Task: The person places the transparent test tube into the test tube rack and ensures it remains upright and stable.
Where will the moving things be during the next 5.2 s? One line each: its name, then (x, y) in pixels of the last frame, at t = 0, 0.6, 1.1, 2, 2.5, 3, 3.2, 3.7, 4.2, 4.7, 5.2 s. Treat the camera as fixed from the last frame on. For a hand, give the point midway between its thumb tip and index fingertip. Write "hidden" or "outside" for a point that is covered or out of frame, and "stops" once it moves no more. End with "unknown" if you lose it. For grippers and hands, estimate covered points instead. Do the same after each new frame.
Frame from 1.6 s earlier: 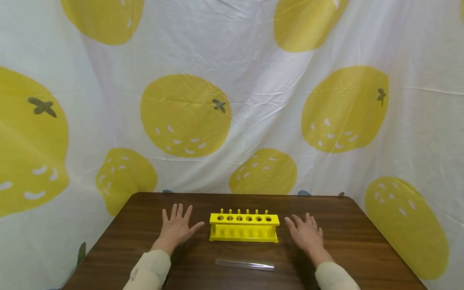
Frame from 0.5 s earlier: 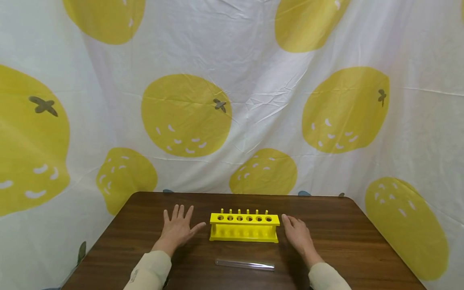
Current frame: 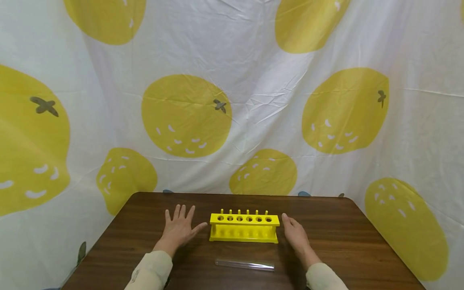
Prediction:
right hand: (286, 211) (282, 213) (279, 214) stops

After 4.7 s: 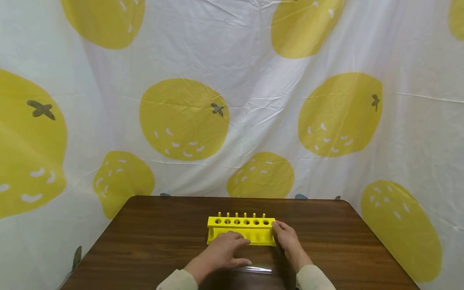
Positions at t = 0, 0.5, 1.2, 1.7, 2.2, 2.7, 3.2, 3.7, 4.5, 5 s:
transparent test tube: (243, 268) (243, 268) (243, 268) (243, 268) (243, 268) (243, 268) (243, 268) (244, 264) (243, 244) (233, 219)
left hand: (253, 247) (255, 252) (254, 256) (254, 259) (254, 263) (253, 264) (252, 264) (254, 260) (252, 238) (242, 215)

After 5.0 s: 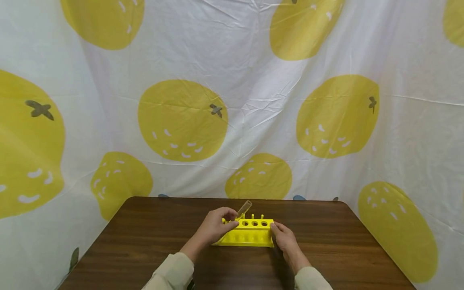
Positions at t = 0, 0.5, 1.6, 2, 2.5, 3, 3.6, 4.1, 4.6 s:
transparent test tube: (232, 220) (222, 212) (211, 197) (215, 201) (216, 211) (216, 216) stops
left hand: (240, 216) (230, 201) (217, 190) (220, 194) (222, 201) (221, 206) (220, 210) stops

